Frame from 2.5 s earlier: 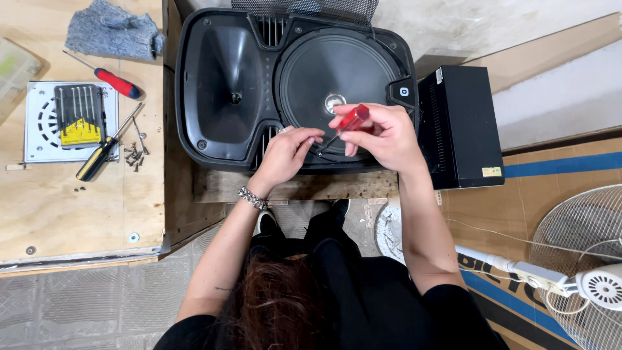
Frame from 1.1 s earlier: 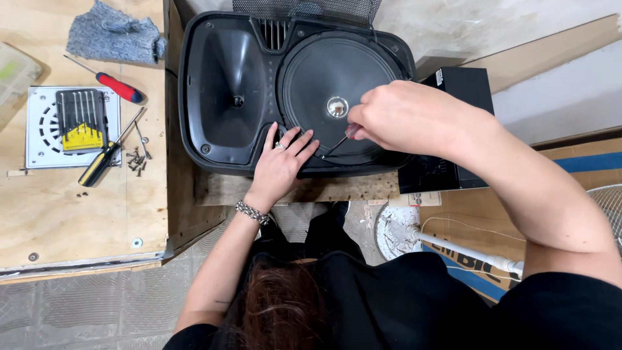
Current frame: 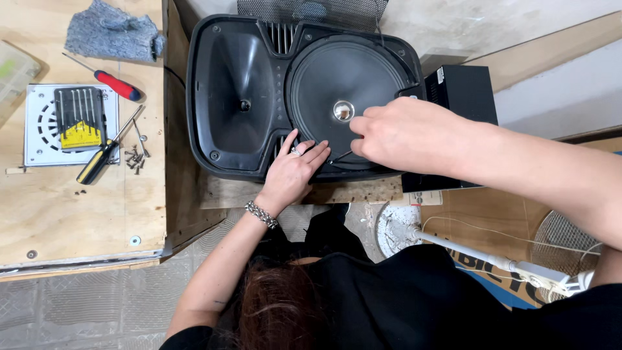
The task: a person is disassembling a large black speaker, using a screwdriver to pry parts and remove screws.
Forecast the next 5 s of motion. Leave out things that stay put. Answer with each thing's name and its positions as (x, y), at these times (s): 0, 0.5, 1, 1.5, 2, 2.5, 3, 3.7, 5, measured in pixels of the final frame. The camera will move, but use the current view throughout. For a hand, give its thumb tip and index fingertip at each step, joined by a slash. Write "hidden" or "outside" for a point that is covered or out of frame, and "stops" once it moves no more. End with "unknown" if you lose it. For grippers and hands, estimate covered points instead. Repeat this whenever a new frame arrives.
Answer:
left hand: (308, 184)/(327, 150) (306, 188)/(323, 150) (305, 117)/(290, 62) (303, 96)/(294, 68) (303, 110)/(293, 75) (307, 152)/(316, 127) (308, 151)/(302, 135) (305, 149)/(308, 132) (314, 188)/(319, 152)
right hand: (375, 148)/(373, 143) (360, 142)/(371, 146) (376, 139)/(373, 148) (383, 130)/(374, 140) (382, 135)/(372, 143) (365, 128)/(369, 136) (374, 128)/(377, 137) (381, 139)/(380, 139) (374, 139)/(386, 146)

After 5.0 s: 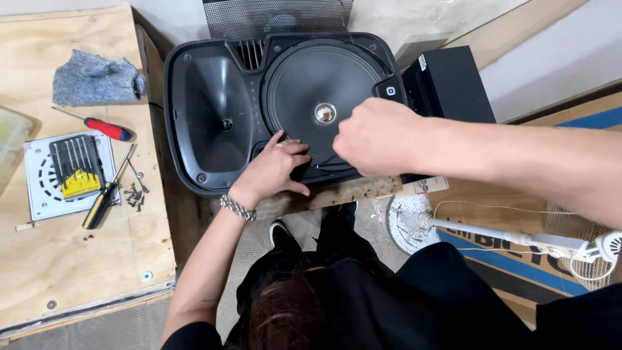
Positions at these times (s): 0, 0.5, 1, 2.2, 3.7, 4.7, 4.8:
long screwdriver with translucent red handle: (331, 158) (322, 159) (315, 162) (327, 152) (319, 153) (311, 162) (310, 161)
left hand: (309, 197)/(308, 161) (291, 191)/(306, 154) (293, 185)/(302, 152) stops
right hand: (353, 143)/(367, 148) (342, 141)/(345, 139) (338, 150)/(341, 148) (337, 138)/(353, 142) (349, 135)/(352, 144) (330, 147)/(345, 149) (329, 145)/(346, 150)

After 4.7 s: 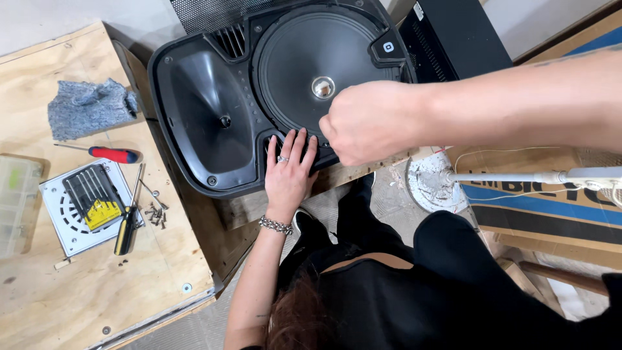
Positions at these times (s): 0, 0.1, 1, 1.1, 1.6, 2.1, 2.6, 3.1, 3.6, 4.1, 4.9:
long screwdriver with translucent red handle: (328, 146) (327, 146) (349, 131) (343, 135) (341, 141) (336, 141) (334, 136) (343, 131) (337, 137) (331, 142) (329, 140)
right hand: (346, 126)/(362, 125) (344, 124)/(363, 127) (363, 116)/(387, 126) (368, 123)/(382, 124) (349, 122)/(381, 135) (358, 121)/(361, 118) (357, 109)/(357, 112) (365, 116)/(380, 122) (363, 108)/(368, 113) (349, 117)/(354, 113) (351, 121)/(349, 116)

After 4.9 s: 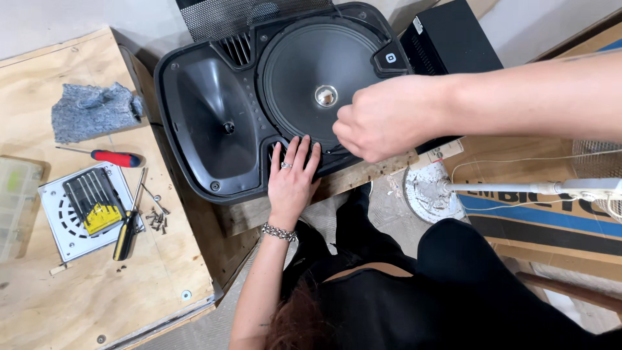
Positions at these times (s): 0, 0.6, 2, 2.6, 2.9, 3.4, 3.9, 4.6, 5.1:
long screwdriver with translucent red handle: (337, 147) (343, 145) (340, 142) (349, 137) (344, 143) (344, 144) (339, 142) (335, 149) (348, 138)
right hand: (359, 129)/(357, 124) (368, 117)/(370, 119) (361, 117)/(365, 114) (368, 127)/(390, 130) (367, 119)/(374, 118) (367, 125)/(376, 121) (367, 116)/(376, 128) (379, 124)/(384, 143) (378, 100)/(384, 109)

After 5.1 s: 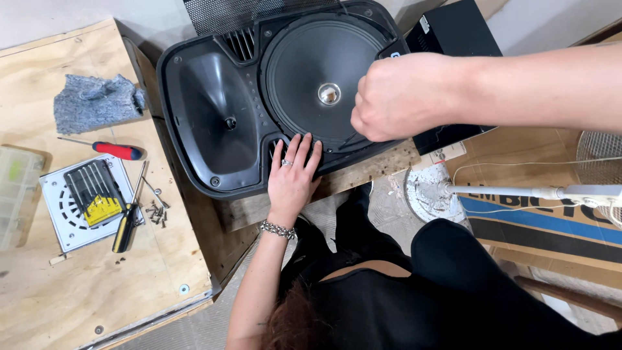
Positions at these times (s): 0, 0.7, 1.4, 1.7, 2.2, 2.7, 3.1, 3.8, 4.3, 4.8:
long screwdriver with translucent red handle: (351, 136) (353, 132) (345, 145) (348, 141) (381, 92) (357, 105) (336, 108) (209, 157) (153, 190) (154, 185)
left hand: (317, 174)/(318, 143) (318, 174)/(318, 143) (318, 175)/(319, 146) (319, 174)/(320, 143) (318, 174)/(318, 142) (325, 178)/(318, 142) (329, 178)/(308, 152) (214, 262)/(213, 255) (165, 311)/(167, 305) (163, 311)/(166, 304)
right hand: (382, 98)/(387, 108) (381, 97)/(389, 108) (366, 125)/(388, 129) (356, 135)/(390, 130) (406, 98)/(425, 85) (396, 88)/(379, 85) (355, 152)/(337, 144) (214, 199)/(206, 196) (178, 209)/(169, 201) (179, 203)/(178, 198)

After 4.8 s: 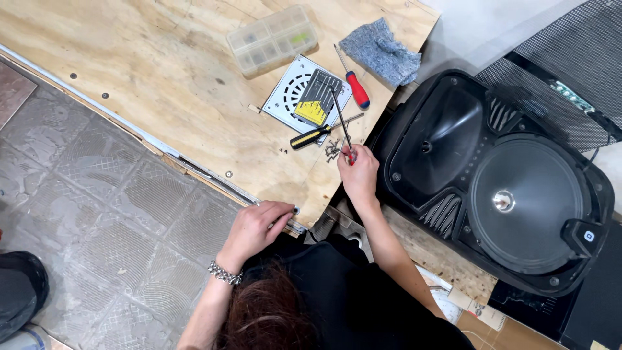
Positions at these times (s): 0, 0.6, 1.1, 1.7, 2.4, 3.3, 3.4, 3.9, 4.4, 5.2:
long screwdriver with translucent red handle: (344, 129) (428, 149) (540, 173) (514, 166) (490, 157) (481, 160) (484, 160) (574, 203) (563, 200) (558, 204)
small dark screw: hidden (406, 170) (506, 198) (488, 203) (476, 193) stops
left hand: (292, 215)/(295, 213) (354, 219)/(357, 215) (470, 234)/(471, 228) (460, 245)/(489, 223) (491, 238)/(500, 227) (488, 234)/(497, 228) (485, 233)/(496, 228) (453, 254)/(490, 231) (454, 254)/(487, 230) (455, 260)/(487, 235)
right hand: (342, 155)/(345, 152) (402, 177)/(404, 174) (497, 204)/(503, 201) (489, 204)/(488, 198) (477, 193)/(473, 188) (474, 192)/(472, 187) (486, 192)/(484, 186) (608, 226)/(605, 209) (592, 211)/(592, 205) (590, 215)/(583, 204)

